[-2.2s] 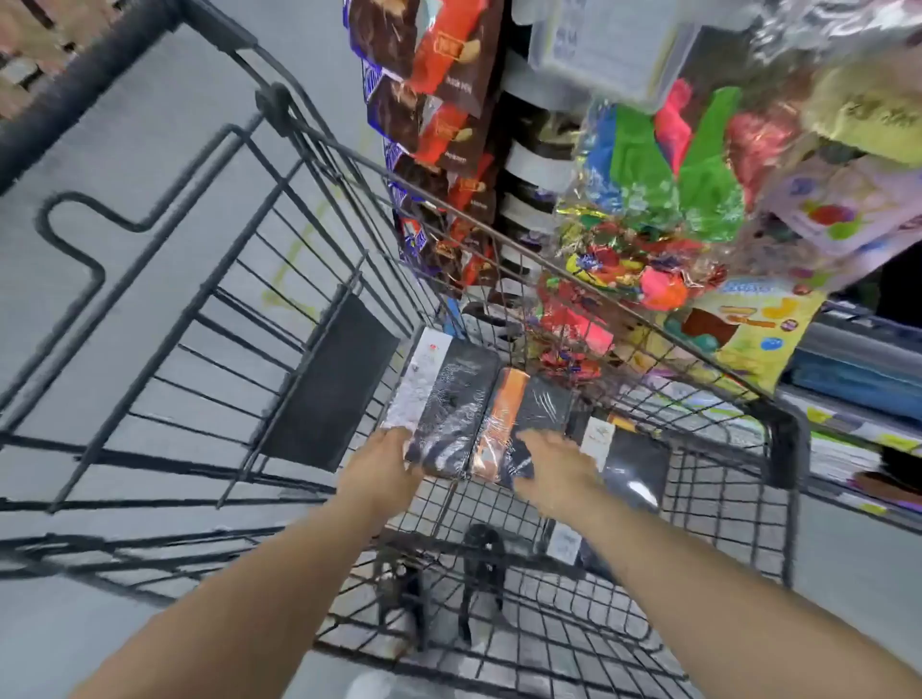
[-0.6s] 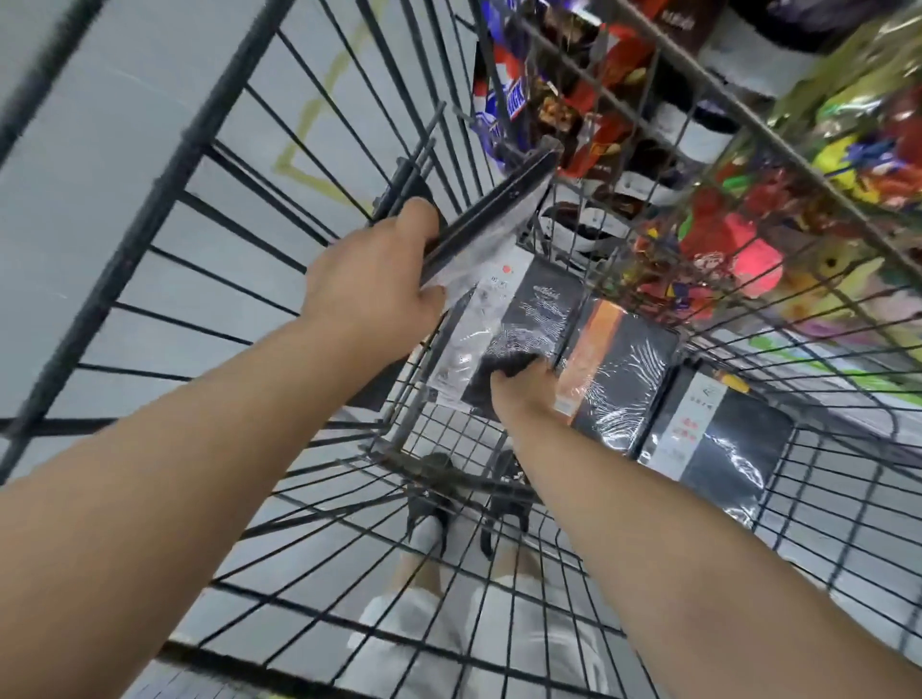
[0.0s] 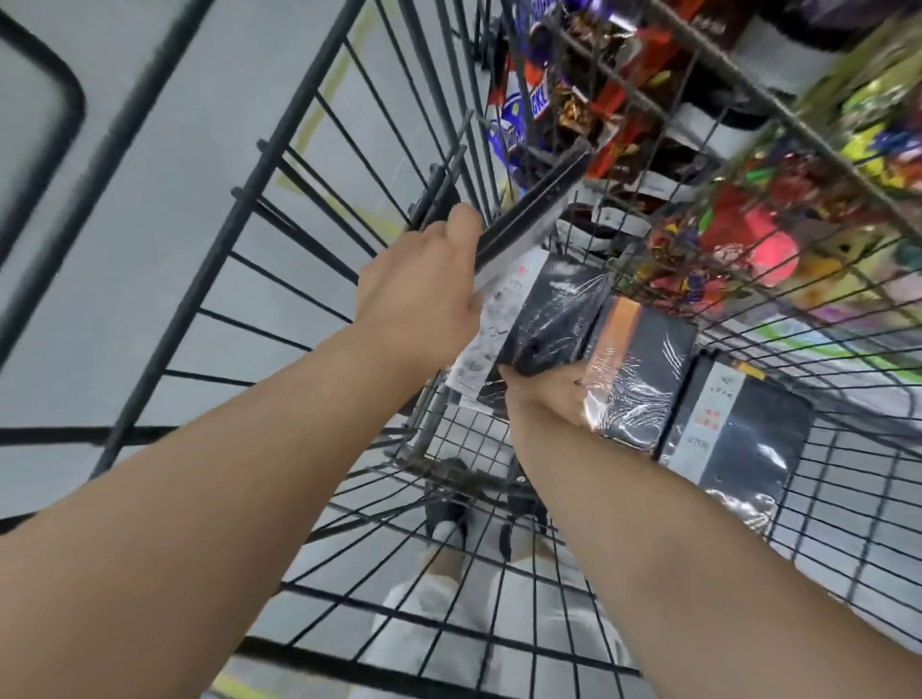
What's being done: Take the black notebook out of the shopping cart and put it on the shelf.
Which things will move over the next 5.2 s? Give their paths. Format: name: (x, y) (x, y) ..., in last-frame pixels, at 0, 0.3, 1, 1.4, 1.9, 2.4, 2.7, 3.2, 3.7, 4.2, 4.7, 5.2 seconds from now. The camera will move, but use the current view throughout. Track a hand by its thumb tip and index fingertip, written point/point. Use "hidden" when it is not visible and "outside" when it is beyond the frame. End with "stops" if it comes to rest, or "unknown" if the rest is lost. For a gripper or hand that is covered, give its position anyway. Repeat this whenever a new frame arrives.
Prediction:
black notebook with white band: (519, 231) (511, 282) outside outside outside outside outside outside outside outside outside outside
black notebook with white band: (530, 326) (553, 358) outside outside outside outside outside outside outside hidden hidden hidden
left hand: (483, 275)/(455, 246) (478, 307)/(451, 256) outside outside outside outside outside outside outside outside outside outside
right hand: (498, 364)/(576, 372) (569, 378)/(594, 366) outside outside outside outside outside outside outside outside outside outside

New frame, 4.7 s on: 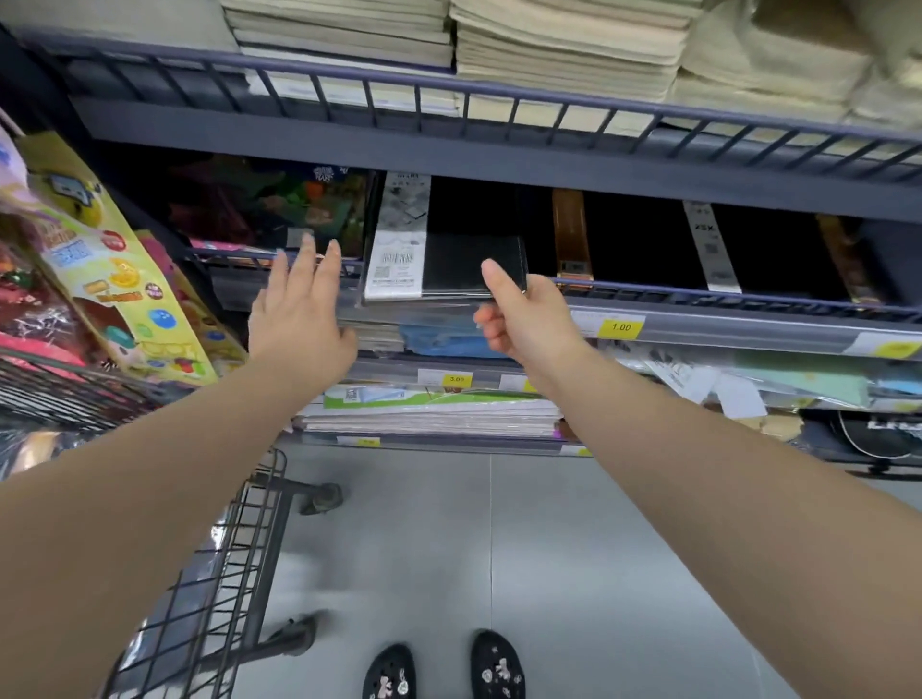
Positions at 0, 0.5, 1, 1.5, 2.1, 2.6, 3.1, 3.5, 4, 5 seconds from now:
black notebook with white band: (444, 242) (441, 240) (439, 224) stops
left hand: (347, 321)/(327, 238) (360, 346)/(340, 249) (355, 358)/(338, 271) (181, 644)/(153, 567) outside outside outside outside outside outside
right hand: (487, 261)/(493, 289) (429, 378)/(445, 305) (418, 340)/(431, 276) (337, 581)/(354, 482) outside outside outside outside outside outside/(15, 532)

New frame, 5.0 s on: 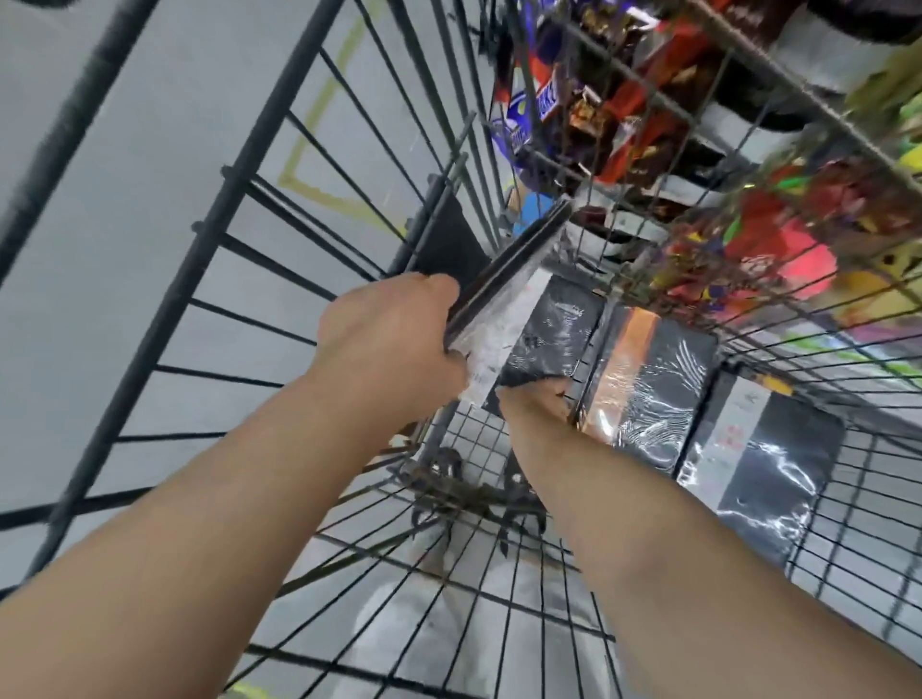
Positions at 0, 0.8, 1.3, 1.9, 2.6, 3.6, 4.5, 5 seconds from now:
black notebook with white band: (497, 288) (563, 325) outside outside outside outside outside outside
black notebook with white band: (536, 343) (632, 517) hidden hidden hidden outside outside hidden
left hand: (467, 332)/(440, 318) (529, 387)/(470, 364) unknown
right hand: (498, 389)/(568, 384) (590, 450)/(622, 449) outside outside outside outside outside outside

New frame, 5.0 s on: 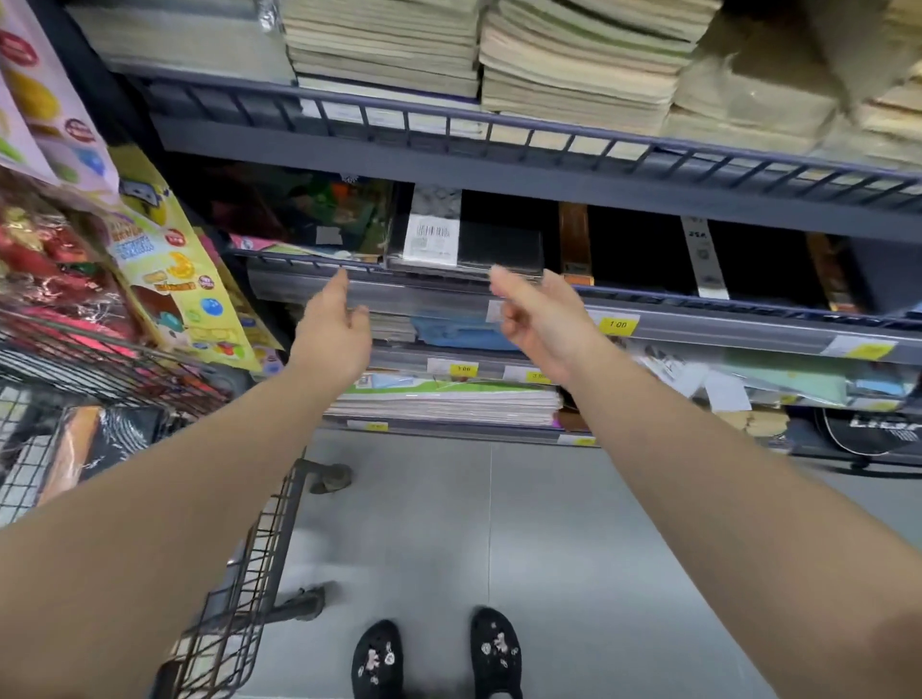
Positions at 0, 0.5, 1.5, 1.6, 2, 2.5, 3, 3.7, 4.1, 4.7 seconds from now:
black notebook with orange band: (101, 447) (101, 447) (101, 447) (101, 447) (101, 447) (101, 447) (101, 447) (90, 473) (43, 471) outside
black notebook with orange band: hidden hidden hidden hidden hidden hidden hidden hidden (119, 478) (75, 481)
left hand: (357, 301)/(336, 263) (378, 328)/(357, 249) outside/(65, 625) outside outside outside outside (61, 518)/(53, 506) (11, 510)/(13, 502) outside
right hand: (489, 273)/(502, 278) (505, 251)/(484, 270) (267, 640)/(281, 555) outside/(210, 608) outside outside outside/(16, 509) (82, 544)/(123, 498) (80, 550)/(120, 507) (30, 535)/(98, 494)

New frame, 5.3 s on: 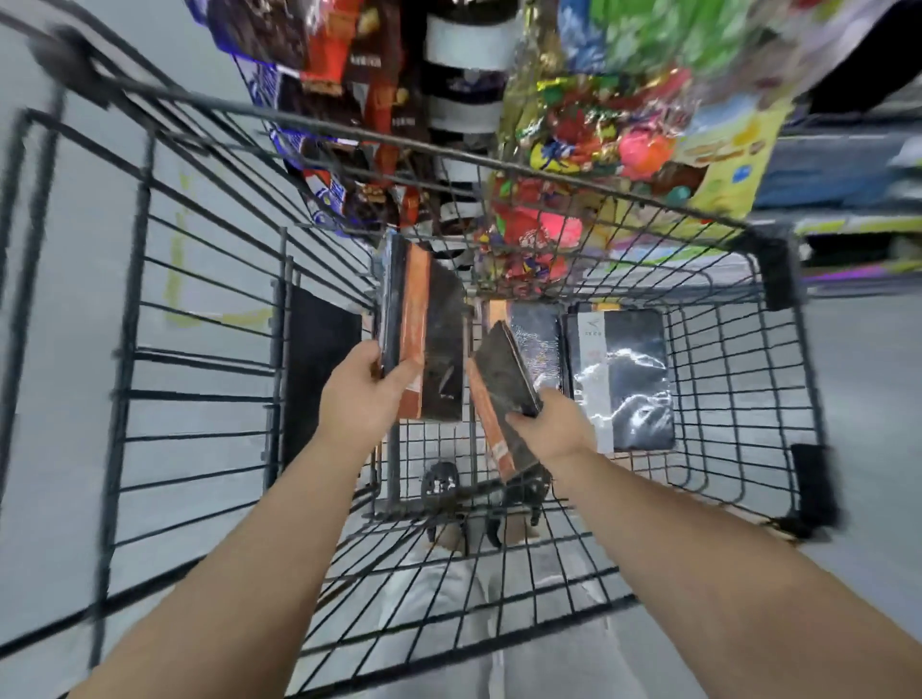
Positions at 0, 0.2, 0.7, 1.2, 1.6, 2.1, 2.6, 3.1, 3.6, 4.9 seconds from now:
black notebook with orange band: (422, 329) (475, 337) (857, 343) outside outside outside outside (897, 215) outside outside
black notebook with orange band: (507, 401) (564, 404) outside outside outside outside outside outside outside hidden
left hand: (418, 353)/(402, 366) (462, 355)/(431, 364) (869, 367)/(857, 378) outside outside outside outside outside/(919, 190) outside outside
right hand: (510, 409)/(522, 407) (572, 419)/(598, 424) outside outside outside outside outside outside outside outside

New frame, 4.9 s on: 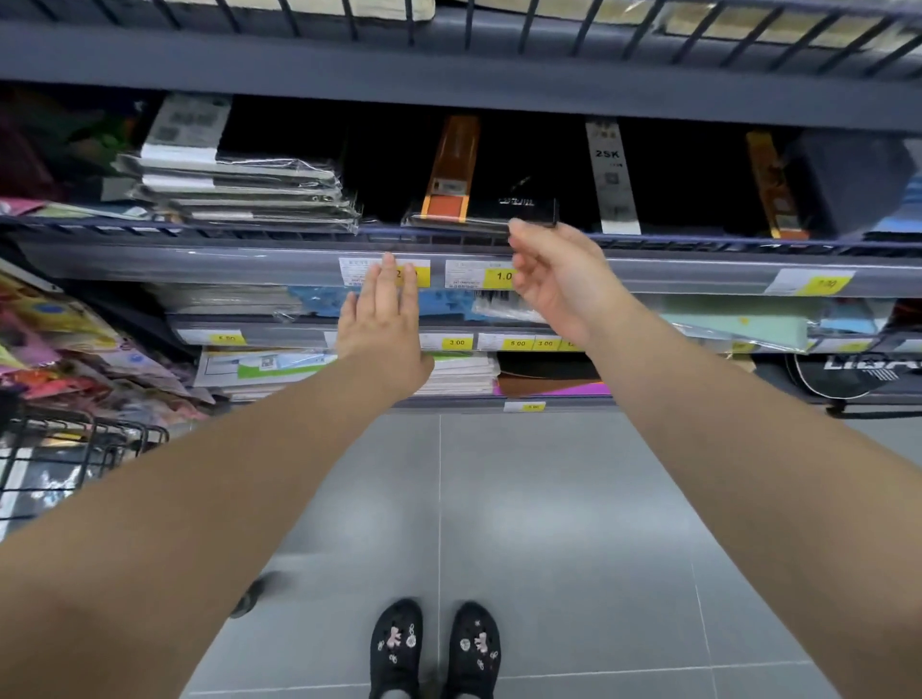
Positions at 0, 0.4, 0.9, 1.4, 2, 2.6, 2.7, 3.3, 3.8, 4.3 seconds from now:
left hand: (428, 349)/(403, 259) (429, 353)/(404, 260) (303, 489)/(270, 396) outside outside outside outside outside outside outside
right hand: (512, 224)/(522, 235) (508, 232)/(528, 263) (372, 465)/(395, 371) outside outside outside outside outside outside outside

